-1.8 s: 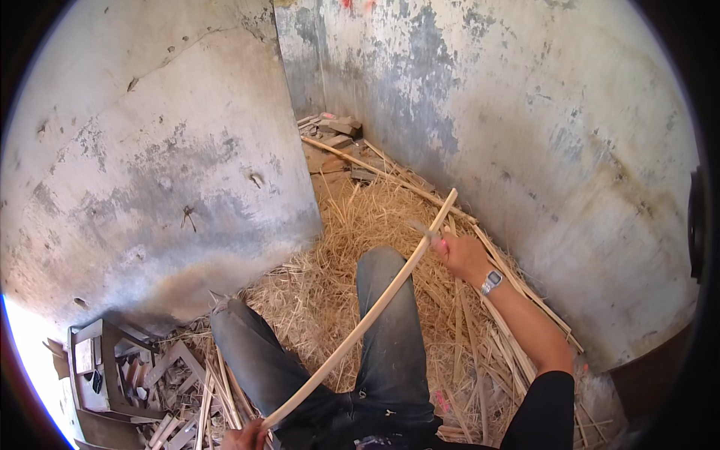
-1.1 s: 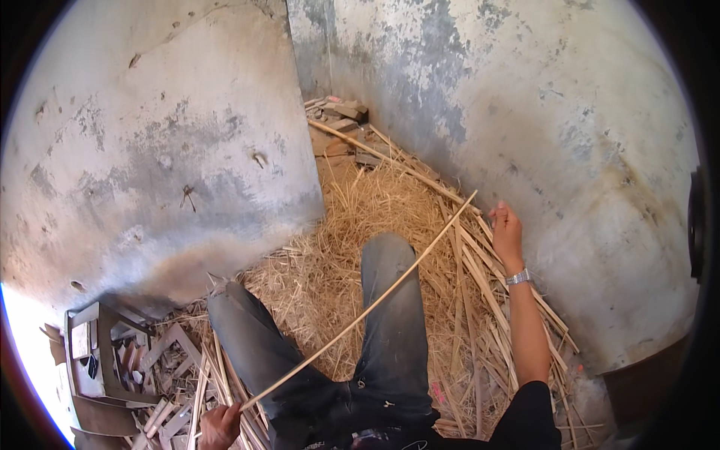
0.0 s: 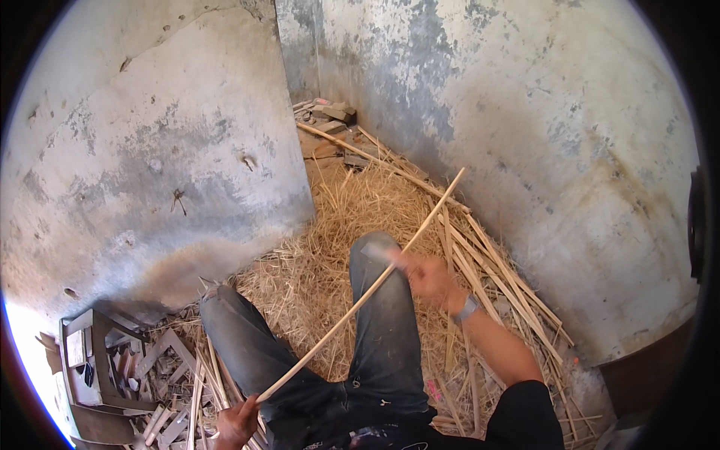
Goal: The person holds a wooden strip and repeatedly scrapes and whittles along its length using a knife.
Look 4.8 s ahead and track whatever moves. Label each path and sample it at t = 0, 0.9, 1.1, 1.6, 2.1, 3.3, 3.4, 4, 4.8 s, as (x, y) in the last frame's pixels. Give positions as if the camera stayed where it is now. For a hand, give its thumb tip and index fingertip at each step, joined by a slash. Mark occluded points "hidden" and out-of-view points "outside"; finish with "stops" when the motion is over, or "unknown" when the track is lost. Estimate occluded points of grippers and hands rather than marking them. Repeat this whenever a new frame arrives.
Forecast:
long wooden strip: (354, 308) (345, 324) (345, 323) (347, 316) (391, 282) (392, 245) (394, 245) (384, 262) (373, 291)
knife with pink handle: (389, 259) (437, 203) (406, 230) (380, 272) (409, 249) (356, 315) (356, 314) (364, 300) (372, 296)
left hand: (254, 408)/(251, 397) (227, 429)/(220, 418) (230, 428)/(224, 418) (232, 419)/(226, 413) (304, 385)/(308, 381) (348, 329)/(366, 330) (348, 329)/(365, 331) (326, 365)/(335, 359) (278, 406)/(284, 404)
right hand: (411, 261)/(398, 245) (436, 208)/(439, 190) (416, 239)/(412, 229) (397, 273)/(391, 254) (414, 258)/(416, 238) (373, 331)/(357, 315) (375, 326)/(357, 311) (389, 308)/(369, 298) (396, 292)/(382, 282)

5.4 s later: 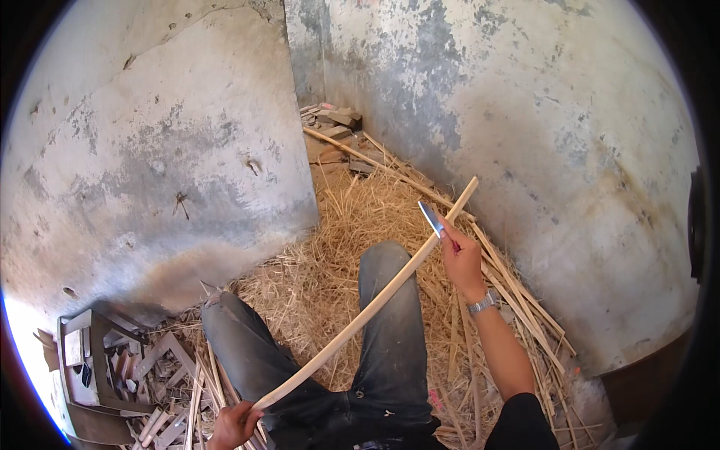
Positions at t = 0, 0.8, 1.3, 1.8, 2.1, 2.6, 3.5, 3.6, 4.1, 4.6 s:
long wooden strip: (377, 304) (405, 262) (426, 237) (267, 212) (224, 334) (298, 353) (344, 350) (342, 350) (339, 352) (336, 357)
knife with pink handle: (438, 228) (393, 268) (390, 298) (386, 329) (413, 302) (419, 271) (419, 265) (432, 245) (411, 271) (412, 269)
left hand: (258, 413)/(252, 407) (332, 367)/(326, 366) (370, 322)/(371, 327) (330, 314)/(337, 304) (333, 345)/(337, 334) (306, 363)/(302, 337) (342, 369)/(336, 338) (342, 370)/(336, 339) (334, 373)/(329, 344) (332, 376)/(329, 348)
right hand: (443, 235)/(441, 218) (405, 278)/(399, 261) (403, 301)/(396, 283) (368, 343)/(378, 319) (406, 315)/(410, 307) (416, 285)/(422, 273) (416, 278)/(431, 283) (426, 264)/(439, 272) (412, 281)/(427, 290) (407, 287)/(427, 294)

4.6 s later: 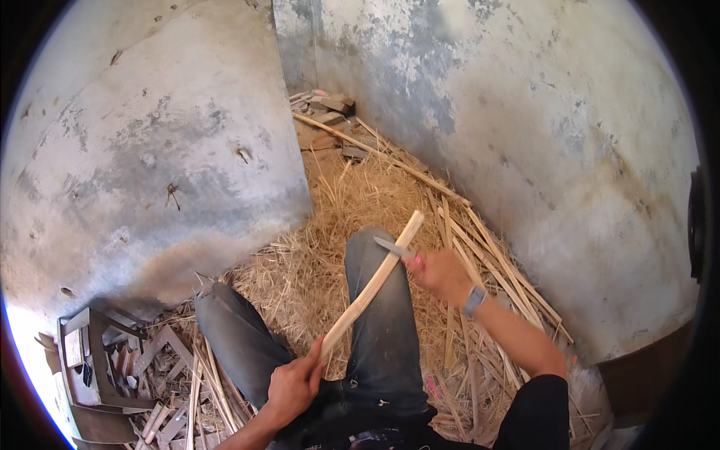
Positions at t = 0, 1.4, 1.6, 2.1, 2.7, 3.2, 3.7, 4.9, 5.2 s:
long wooden strip: (327, 344) (322, 347) (308, 348) (308, 348) (309, 349) (307, 354) (306, 339) (318, 332) (321, 331)
knife with pink handle: (403, 253) (407, 245) (415, 238) (398, 249) (401, 234) (470, 206) (423, 223) (376, 259) (381, 264)
left hand: (324, 364)/(320, 335) (319, 366)/(313, 339) (308, 372)/(298, 346) (305, 368)/(299, 340) (311, 363)/(304, 342) (305, 367)/(301, 352) (289, 360)/(295, 341) (309, 350)/(313, 327) (315, 348)/(318, 324)
right hand: (398, 271)/(419, 278) (407, 247)/(421, 258) (421, 242)/(434, 257) (405, 251)/(418, 264) (393, 255)/(410, 261) (468, 203)/(471, 219) (431, 228)/(426, 217) (401, 261)/(389, 243) (407, 261)/(398, 244)

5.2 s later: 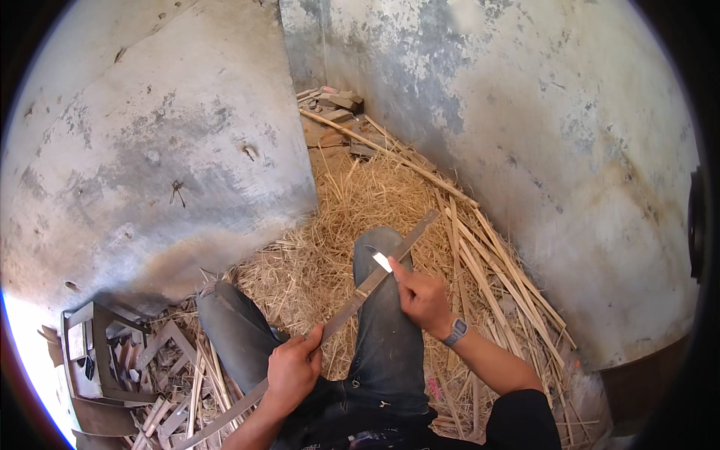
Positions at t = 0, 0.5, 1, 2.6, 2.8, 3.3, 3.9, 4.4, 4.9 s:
long wooden strip: (325, 333) (334, 333) (334, 329) (331, 328) (333, 328) (338, 333) (335, 335) (337, 330) (343, 331)
knife with pink handle: (388, 267) (406, 238) (419, 229) (366, 281) (339, 320) (364, 282) (425, 236) (391, 263) (435, 229)
left hand: (319, 350)/(323, 326) (328, 349)/(331, 323) (330, 340)/(330, 318) (337, 337)/(337, 328) (341, 336)/(341, 330) (344, 338)/(341, 319) (333, 343)/(339, 313) (336, 340)/(337, 315) (344, 349)/(338, 325)
right hand: (414, 264)/(406, 246) (421, 266)/(411, 253) (426, 253)/(418, 239) (381, 296)/(374, 279) (372, 312)/(362, 296) (384, 297)/(376, 286) (410, 270)/(405, 247) (400, 283)/(393, 265) (438, 239)/(437, 221)

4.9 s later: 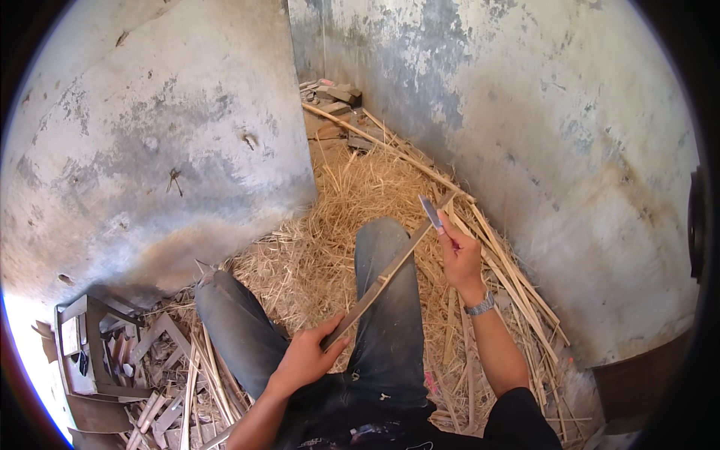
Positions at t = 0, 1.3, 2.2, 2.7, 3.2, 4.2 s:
long wooden strip: (344, 323) (344, 308) (392, 266) (377, 285) (381, 292) (393, 274)
knife with pink handle: (436, 222) (440, 228) (410, 265) (418, 255) (444, 240) (408, 257)
left hand: (345, 341)/(339, 317) (225, 397)/(218, 390) (298, 383)/(292, 362) (262, 408)/(258, 405) (261, 393)/(251, 388) (301, 371)/(279, 382)
right hand: (440, 231)/(439, 213) (443, 237)/(444, 218) (416, 276)/(415, 258) (424, 266)/(424, 247) (444, 253)/(444, 233) (414, 267)/(413, 247)

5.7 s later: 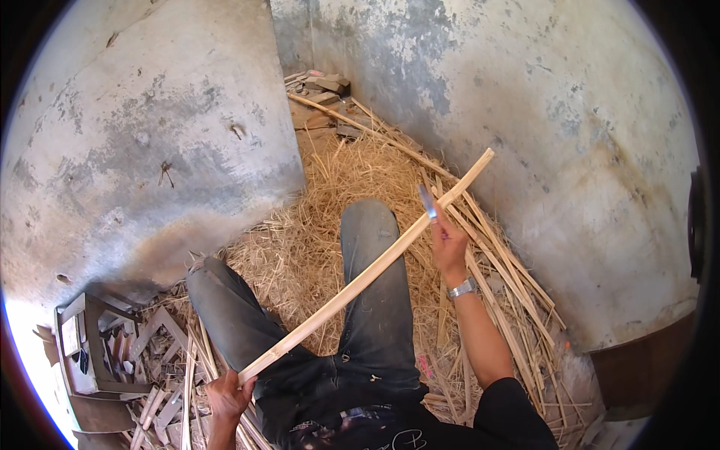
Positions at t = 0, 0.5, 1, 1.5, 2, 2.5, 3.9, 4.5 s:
long wooden strip: (371, 273) (386, 248) (410, 230) (381, 256) (387, 254) (404, 228) (397, 243) (400, 238)
knife with pink handle: (432, 211) (389, 242) (380, 262) (437, 198) (423, 222) (361, 270) (417, 222) (423, 220)
left hand: (255, 378)/(235, 385) (297, 349)/(276, 359) (317, 328)/(299, 343) (253, 373)/(241, 388) (286, 356)/(270, 374) (322, 331)/(309, 353) (309, 340)/(297, 364) (318, 333)/(308, 357)
right hand: (437, 222)/(439, 202) (396, 257)/(393, 236) (395, 273)/(389, 256) (444, 209)/(445, 186) (431, 233)/(431, 211) (375, 292)/(363, 270) (417, 243)/(416, 234) (415, 241)/(414, 227)

